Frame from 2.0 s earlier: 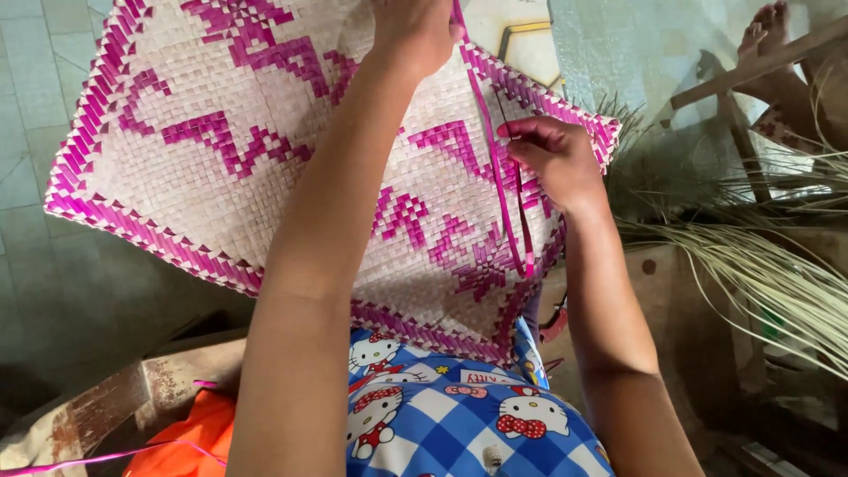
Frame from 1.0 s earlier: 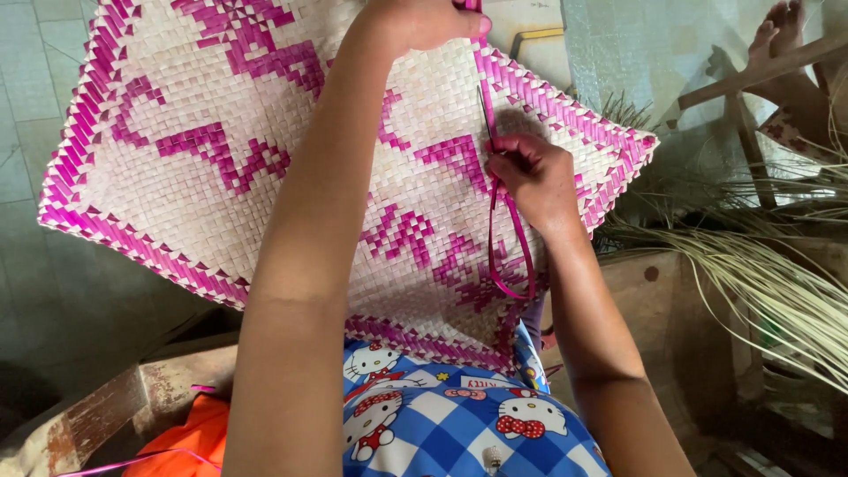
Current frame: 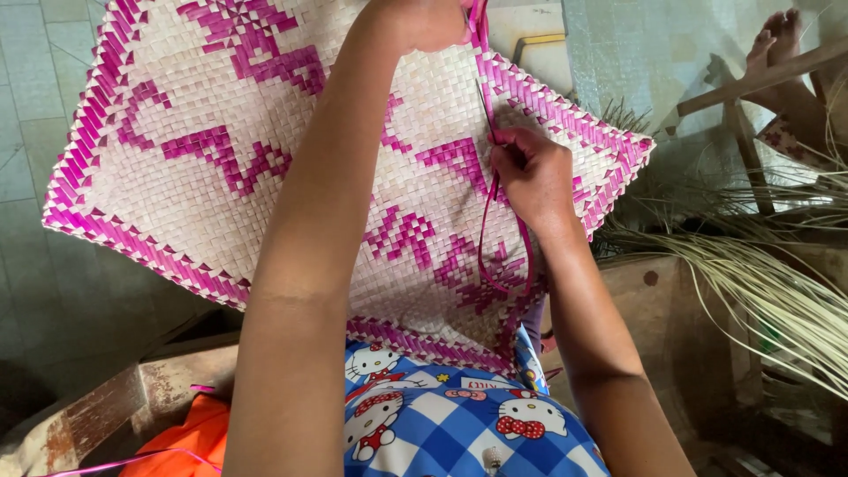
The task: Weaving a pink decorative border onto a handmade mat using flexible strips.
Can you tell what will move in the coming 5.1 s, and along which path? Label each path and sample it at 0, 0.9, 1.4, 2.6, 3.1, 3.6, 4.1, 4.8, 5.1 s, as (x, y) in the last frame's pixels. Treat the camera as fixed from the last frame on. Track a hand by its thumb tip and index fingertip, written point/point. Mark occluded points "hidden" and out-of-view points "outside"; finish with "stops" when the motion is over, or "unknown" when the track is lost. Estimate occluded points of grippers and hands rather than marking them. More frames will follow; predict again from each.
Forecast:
long pink weaving strip: (492, 126) (492, 143) (492, 147) (480, 147) (483, 146) (480, 145) (481, 143) (472, 136) (489, 129)
thin metal weaving needle: (484, 106) (478, 104) (476, 101) (473, 88) (473, 85) (472, 86) (471, 82) (464, 66) (470, 66)
left hand: (432, 32)/(443, 35) (463, 51)/(466, 37) (463, 46)/(463, 43) (450, 51)/(485, 34) (454, 46)/(485, 24) (454, 46)/(486, 28) (455, 50)/(486, 31) (456, 61)/(473, 27) (464, 51)/(470, 30)
right hand: (496, 151)/(491, 134) (490, 144)/(487, 133) (490, 139)/(491, 136) (482, 128)/(484, 122) (476, 125)/(474, 117) (472, 127)/(471, 117) (473, 121)/(471, 110) (479, 96)/(487, 87) (528, 93)/(545, 73)

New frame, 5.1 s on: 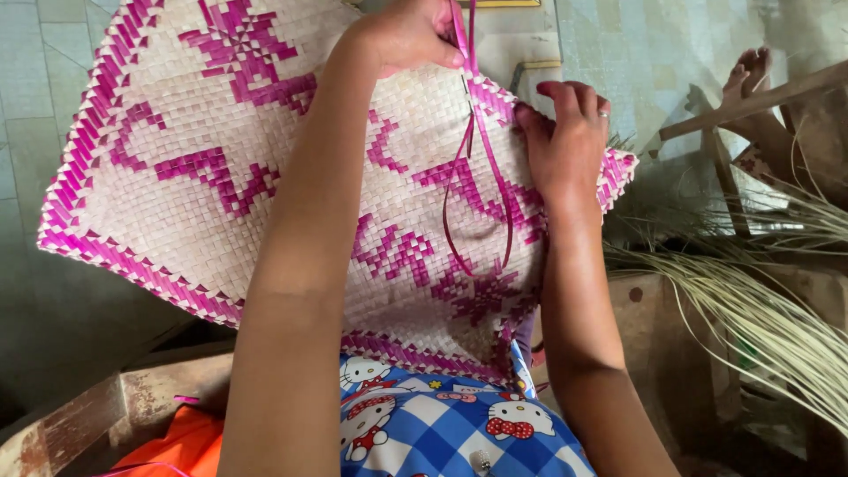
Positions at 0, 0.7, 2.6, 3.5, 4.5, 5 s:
woven straw mat with pink lettering: (334, 182) (335, 177) (338, 172) (338, 163) (337, 164) (334, 190)
long pink weaving strip: (485, 143) (491, 140) (474, 126) (477, 67) (470, 35) (466, 44)
thin metal weaving needle: (466, 82) (467, 75) (463, 44) hidden hidden (415, 112)
left hand: (460, 69)/(466, 48) (461, 49)/(453, 36) (451, 43)/(455, 51) unknown
right hand: (522, 109)/(538, 90) (485, 118)/(486, 110) (483, 127)/(480, 118) (516, 158)/(496, 149) (522, 168)/(509, 128) (451, 172)/(440, 166)

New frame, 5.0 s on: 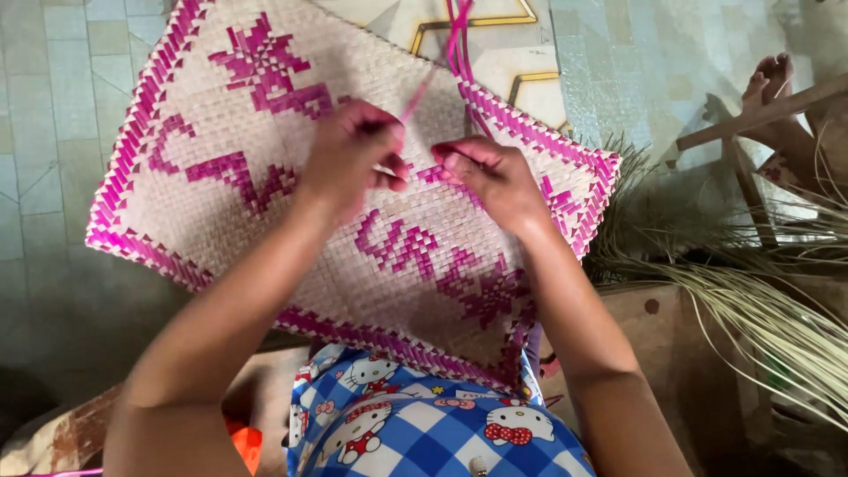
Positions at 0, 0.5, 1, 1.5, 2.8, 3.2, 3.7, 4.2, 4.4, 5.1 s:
woven straw mat with pink lettering: (347, 183) (347, 183) (333, 175) (330, 170) (327, 165) (329, 162) (331, 164) (326, 164) (329, 164) (348, 182)
long pink weaving strip: (457, 40) (444, 101) (460, 64) (458, 61) (458, 65) (456, 69) (454, 66) (451, 69) (448, 64) (461, 73)
thin metal weaving needle: (413, 103) (441, 177) (463, 60) (453, 40) (449, 61) (443, 55) (445, 65) (456, 88) (466, 111) (466, 111)
left hand: (401, 130)/(397, 128) (444, 181)/(442, 170) (416, 66)/(432, 64) (425, 66)/(437, 15) (439, 89)/(429, 50) (434, 88)/(434, 43) (415, 75)/(432, 49) (452, 128)/(429, 63) (446, 108)/(430, 75) (430, 116)/(452, 98)
right hand: (449, 159)/(439, 156) (444, 153)/(444, 156) (491, 16)/(480, 32) outside/(462, 14) (434, 16)/(431, 41) (432, 10)/(435, 47) (440, 22)/(441, 45) (445, 56)/(446, 63) (449, 54)/(444, 58) (501, 93)/(502, 108)

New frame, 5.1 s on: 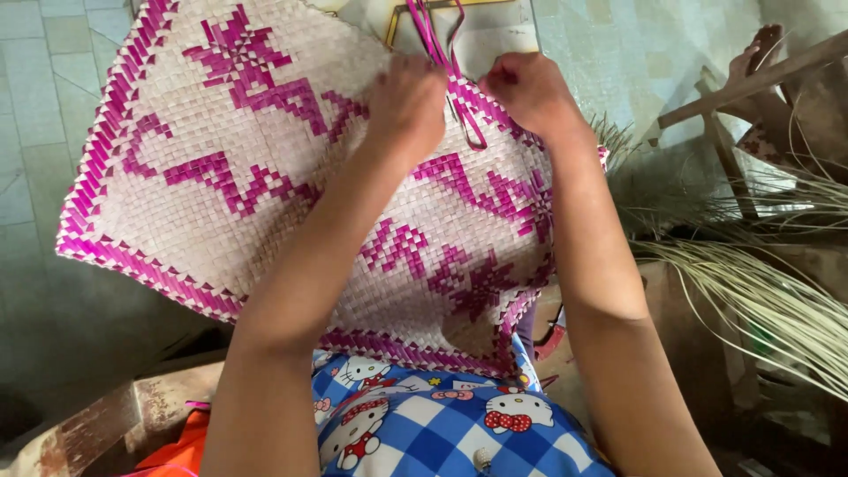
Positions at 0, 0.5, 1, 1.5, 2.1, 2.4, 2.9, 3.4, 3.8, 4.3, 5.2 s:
long pink weaving strip: (444, 60) (435, 40) (462, 64) (449, 32) (460, 49) (460, 70) (452, 70) (454, 66) (452, 70) (446, 72) (448, 84)
left hand: (413, 105)/(435, 86) (451, 133)/(456, 110) (441, 38)/(451, 16) outside (459, 21)/(456, 8) (447, 64)/(456, 48) (431, 86)/(440, 91) (430, 61)/(434, 69) (432, 141)/(438, 175) (407, 239)/(396, 246) (406, 247)/(401, 246)
right hand: (485, 81)/(486, 96) (458, 57)/(462, 50) (461, 55)/(468, 56) (450, 62)/(451, 58) (471, 48)/(462, 47) (522, 52)/(520, 66) (491, 116)/(483, 113) (494, 104)/(490, 104) (482, 80)/(473, 78) (444, 97)/(440, 96) (453, 82)/(451, 90)

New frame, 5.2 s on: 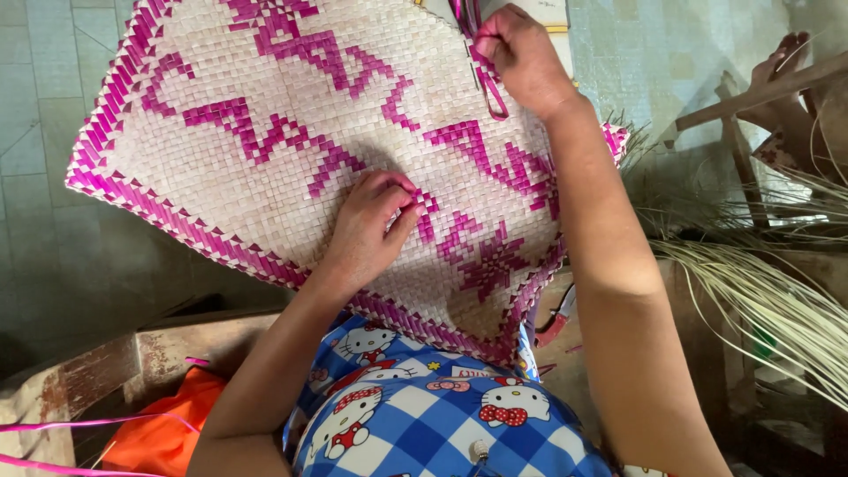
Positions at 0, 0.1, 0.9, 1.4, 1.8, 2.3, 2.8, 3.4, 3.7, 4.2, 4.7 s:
woven straw mat with pink lettering: (350, 133) (352, 132) (352, 127) (349, 132) (342, 133) (342, 133) (342, 133) (342, 133) (342, 133) (362, 147) (358, 135)
long pink weaving strip: (474, 46) (475, 47) (479, 48) (491, 98) stops
left hand: (419, 207)/(414, 206) (420, 207)/(414, 207) (418, 206)/(411, 206) (421, 203)/(415, 205) (366, 262)/(374, 273) (281, 330)/(302, 301) (301, 333)/(312, 304) (353, 315)/(355, 287) (345, 329)/(343, 326) (406, 314)/(421, 259) (409, 327)/(434, 268)
right hand: (479, 47)/(477, 55) (472, 56)/(468, 55) (483, 63)/(477, 66) (643, 52)/(640, 58) (631, 197)/(619, 205) (550, 264)/(547, 261) (540, 288)/(536, 294) (533, 270)/(532, 273) (578, 284)/(558, 275) (564, 288)/(581, 277) (544, 286)/(569, 266)

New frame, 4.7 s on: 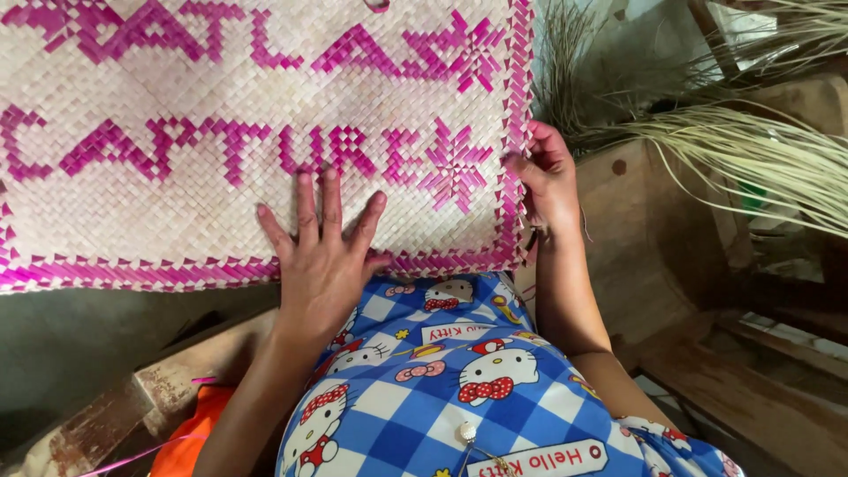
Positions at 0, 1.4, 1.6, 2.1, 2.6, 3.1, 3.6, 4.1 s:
left hand: (393, 261)/(382, 192) (392, 261)/(373, 171) (392, 260)/(372, 171) (392, 264)/(373, 176) (393, 264)/(378, 180) (391, 255)/(378, 176) (381, 246)/(383, 174) (306, 257)/(379, 180)
right hand: (508, 160)/(523, 126) (507, 110)/(532, 48) (505, 106)/(525, 54) (508, 112)/(524, 70) (507, 107)/(524, 69) (522, 68)/(528, 55) (524, 68)/(533, 50) (514, 79)/(527, 50)

